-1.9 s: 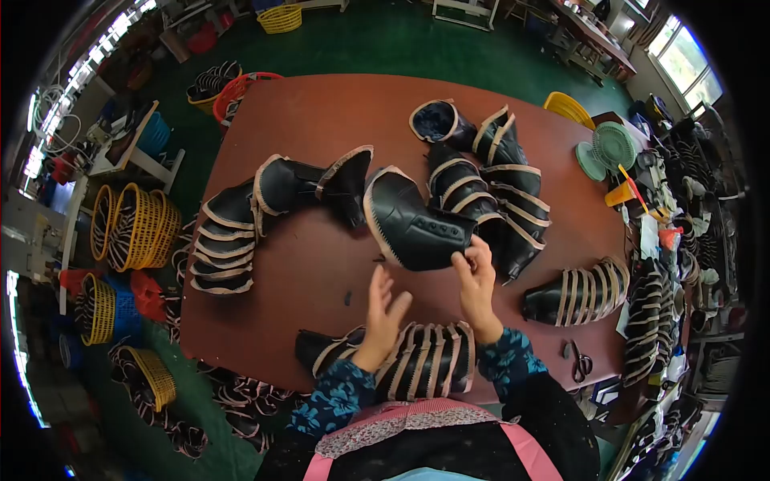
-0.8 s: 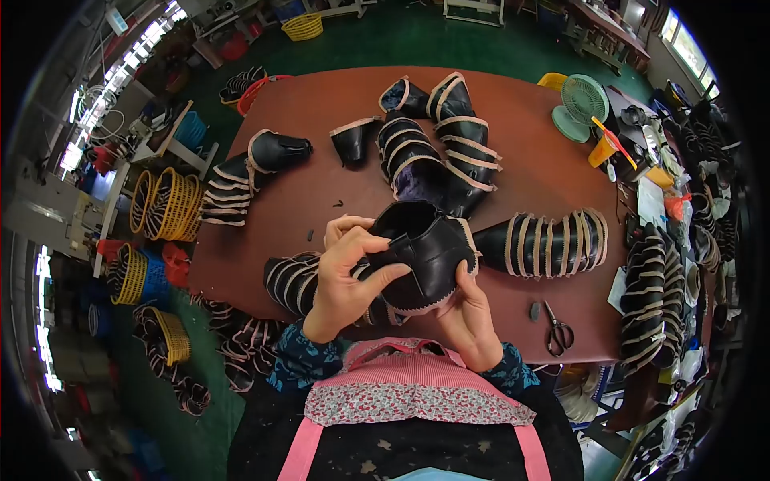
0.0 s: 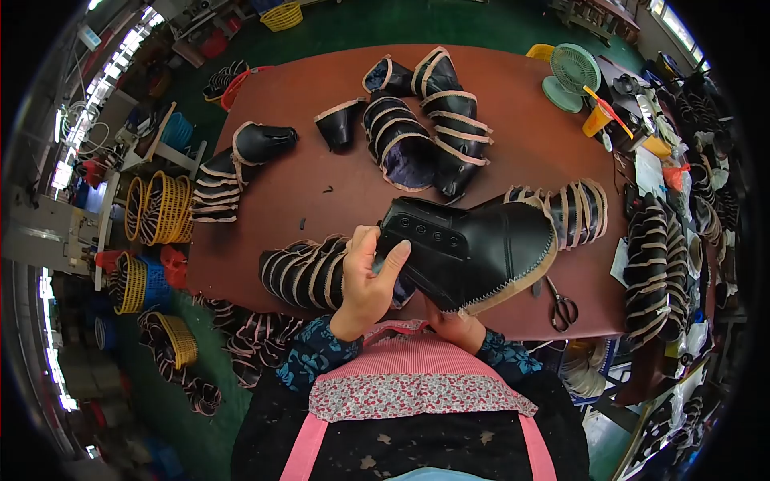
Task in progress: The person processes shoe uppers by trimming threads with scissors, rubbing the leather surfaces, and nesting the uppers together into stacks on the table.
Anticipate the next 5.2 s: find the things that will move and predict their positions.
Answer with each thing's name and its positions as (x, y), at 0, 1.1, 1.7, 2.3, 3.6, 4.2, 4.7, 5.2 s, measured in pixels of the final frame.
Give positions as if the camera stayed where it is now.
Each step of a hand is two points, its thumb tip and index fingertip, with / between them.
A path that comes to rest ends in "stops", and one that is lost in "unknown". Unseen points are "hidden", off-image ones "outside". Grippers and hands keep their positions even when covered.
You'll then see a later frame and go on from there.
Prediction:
black leather shoe upper: (464, 255) (483, 287) (444, 328) (433, 335) (433, 322) (420, 327) (403, 324) (464, 277)
black-handled scissors: (559, 305) (559, 305) (559, 305) (559, 305) (489, 300) (452, 300) (556, 320) (566, 317)
small dark rubbing block: (535, 290) hidden (507, 275) (423, 296) hidden hidden (512, 286) (511, 282)
left hand: (407, 246)/(401, 241) (428, 247)/(428, 259) (446, 265)/(427, 291) (392, 259)/(431, 288) (410, 296)/(408, 288) (383, 295)/(389, 292) (378, 332)/(375, 310) (450, 284)/(452, 267)
right hand: (420, 297)/(412, 281) (460, 313)/(439, 303) (506, 279)/(514, 278) (426, 302)/(437, 303) (498, 318)/(510, 293) (480, 317)/(473, 290) (548, 323)/(558, 317) (513, 278)/(516, 268)

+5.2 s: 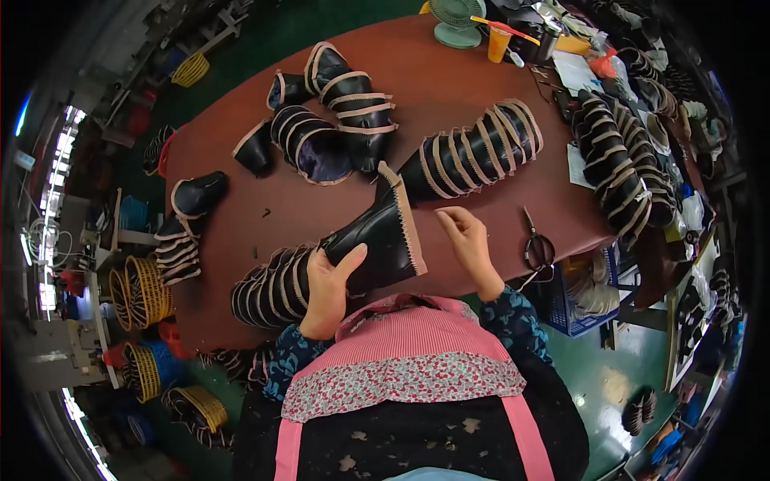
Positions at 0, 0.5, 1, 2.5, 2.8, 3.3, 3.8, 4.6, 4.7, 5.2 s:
black leather shoe upper: (375, 238) (348, 238) (340, 225) (379, 258) (375, 265) (372, 257) (367, 257) (365, 253) (381, 250) (455, 234)
long stack of nested shoe uppers: (289, 286) (289, 286) (289, 286) (289, 286) (289, 286) (314, 276) (306, 283) (316, 286) (326, 284) (392, 257)
small dark rubbing block: (466, 229) (461, 225) (375, 208) (489, 253) stops
left hand: (361, 250)/(361, 233) (352, 264)/(356, 244) (369, 256)/(364, 234) (373, 242)/(354, 232) (350, 250)/(344, 240) (280, 245)/(273, 236) (232, 279)/(248, 284) (281, 225)/(298, 231) (286, 225)/(304, 230) (360, 188)/(374, 195)
right hand: (444, 222)/(446, 211) (450, 231)/(469, 232) (371, 214)/(379, 216) (509, 466)/(489, 452) (483, 480)/(465, 467) (362, 250)/(384, 237) (349, 280)/(356, 276) (338, 243)/(338, 249) (363, 230)/(364, 246) (490, 242)/(497, 233)

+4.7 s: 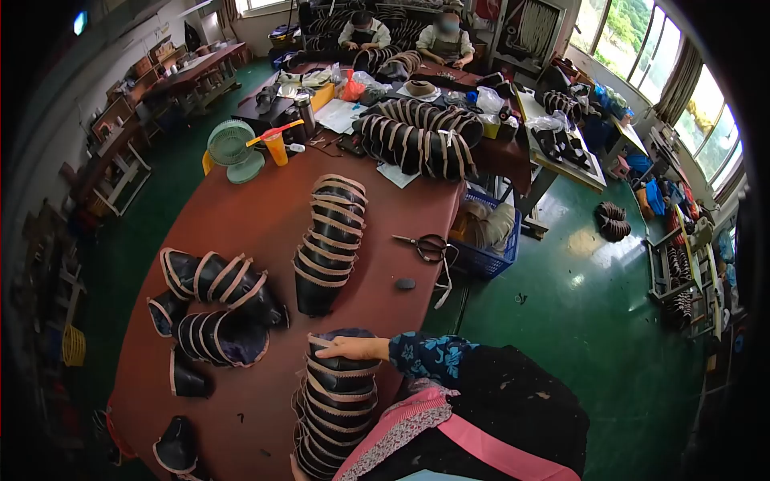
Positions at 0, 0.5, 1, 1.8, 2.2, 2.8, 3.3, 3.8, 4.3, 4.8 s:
black leather shoe upper: (343, 356) (372, 297) (372, 297) (372, 297) (372, 297) (372, 295) (381, 284) (394, 235) hidden hidden
long stack of nested shoe uppers: (337, 415) (354, 356) (353, 350) (350, 361) (354, 368) (354, 351) (362, 340) (372, 292) (355, 315) (355, 315)
left hand: (265, 410)/(279, 403) (285, 336)/(298, 332) (278, 314)/(289, 312) (277, 368)/(286, 363) (312, 438)/(321, 451) (307, 430)/(309, 445) (321, 406)/(323, 419) (337, 347)/(335, 376) (329, 401)/(328, 406) outside
right hand: (320, 354)/(331, 365) (397, 277)/(395, 268) (407, 288)/(395, 277) (408, 117)/(408, 112) (420, 252)/(408, 233) (367, 297)/(361, 305) (373, 276)/(367, 286) (377, 217)/(379, 217) (327, 353)/(311, 344) (267, 451)/(252, 443)

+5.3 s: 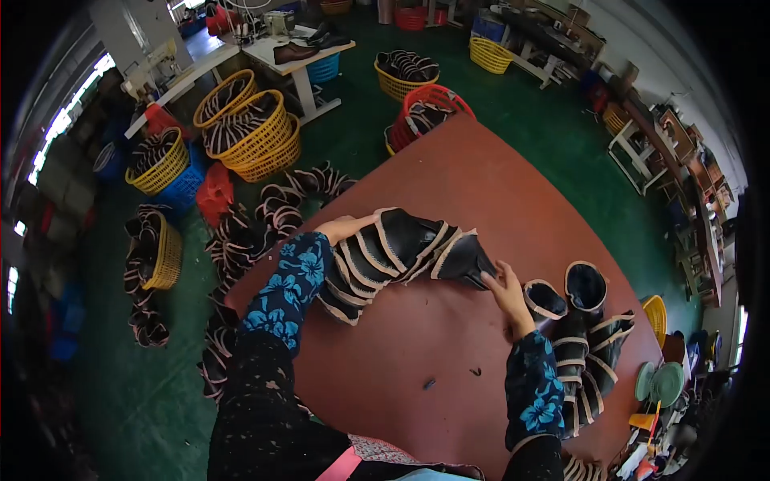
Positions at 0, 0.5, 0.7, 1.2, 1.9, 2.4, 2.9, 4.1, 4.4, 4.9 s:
short stack of nested shoe uppers: (359, 265) (367, 294) (386, 307) (432, 331) (404, 390) (473, 389) (541, 413) stops
black leather shoe upper: (463, 259) (464, 269) (484, 295) (509, 341) (490, 396) (470, 451) (490, 426) outside outside (523, 479)
black leather shoe upper: (421, 247) (417, 257) (438, 295) (484, 337) (453, 408) (450, 424) (468, 410) (488, 461) (457, 458) (424, 447)
left hand: (376, 217)/(367, 234) (375, 270)/(375, 260) (383, 307)/(388, 280) (407, 340)/(417, 329) (396, 390)/(402, 387) (446, 417)/(448, 408) (472, 314)/(482, 273) (473, 471)/(475, 463) (457, 451)/(457, 442) (427, 431)/(422, 425)
right hand: (484, 275)/(495, 261) (456, 253)/(457, 240) (459, 300)/(470, 281) (517, 344)/(536, 338) (502, 400)/(511, 406) (453, 476)/(466, 464) (461, 455)/(472, 459) outside outside outside

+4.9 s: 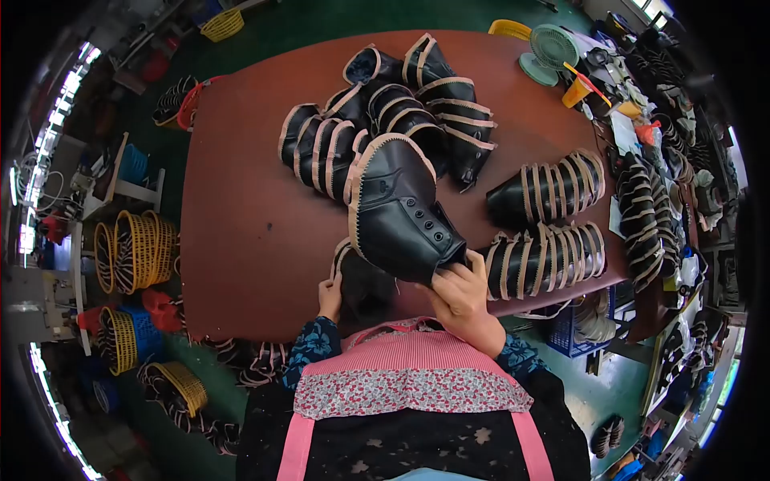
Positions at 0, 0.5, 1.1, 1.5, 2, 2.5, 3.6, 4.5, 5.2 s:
small dark rubbing block: hidden hidden hidden hidden hidden hidden hidden (602, 242) (626, 219)
black leather shoe upper: (401, 210) (347, 233) (414, 253) (429, 240) (409, 210) (404, 216) (378, 229) (601, 210) (602, 204)
left hand: (340, 267)/(343, 269) (293, 235)/(334, 223) (376, 289)/(361, 279) (396, 292)/(398, 279) (403, 312)/(405, 283) (394, 307)/(402, 286) (403, 304)/(412, 278) (602, 266)/(606, 238) (603, 260)/(612, 237)
right hand: (424, 285)/(427, 278) (408, 304)/(422, 268) (433, 249)/(425, 233) (438, 265)/(434, 245) (377, 304)/(378, 255) (365, 310)/(349, 256) (420, 239)/(444, 205) (598, 244)/(608, 247) (628, 229)/(625, 238)

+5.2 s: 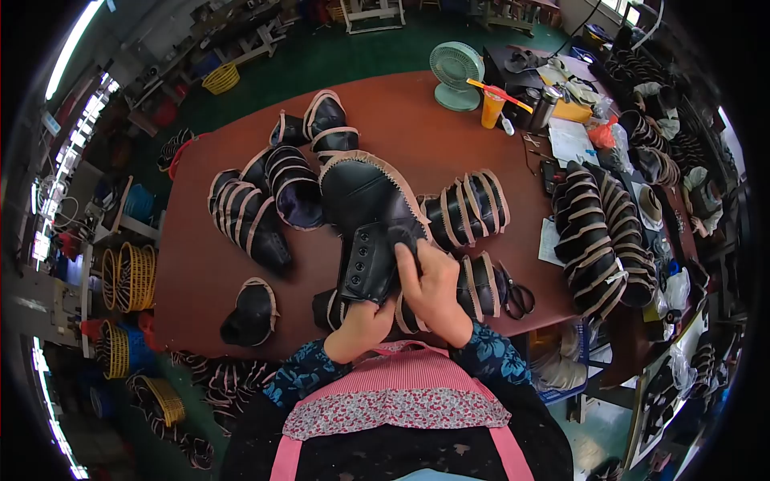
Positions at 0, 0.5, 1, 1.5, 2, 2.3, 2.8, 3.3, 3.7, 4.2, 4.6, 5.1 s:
small dark rubbing block: (401, 238) (372, 289) (409, 212) (365, 281) (401, 218) (390, 236) (383, 290) (434, 234) (432, 272) (498, 233) hidden hidden
black leather shoe upper: (371, 226) (365, 232) (370, 227) (364, 221) (377, 227) (379, 224) (378, 233) (412, 247) (409, 287) (399, 283) (333, 255) (219, 283)
left hand: (394, 295)/(396, 264) (390, 302)/(390, 275) (405, 296)/(399, 266) (393, 306)/(398, 280) (388, 312)/(394, 294) (393, 318)/(394, 300) (385, 319)/(392, 294) (401, 333)/(403, 324) (414, 341)/(411, 335) (391, 319)/(389, 307) (268, 248)/(325, 242) (206, 287)/(219, 277)
right hand: (399, 251)/(411, 263) (379, 278)/(394, 286) (405, 231)/(418, 245) (376, 274)/(396, 283) (394, 237)/(410, 251) (385, 261)/(402, 272) (388, 289)/(398, 294) (440, 240)/(448, 239) (429, 274)/(437, 266) (489, 234)/(495, 236) (526, 264)/(529, 266) (455, 236)/(457, 231)

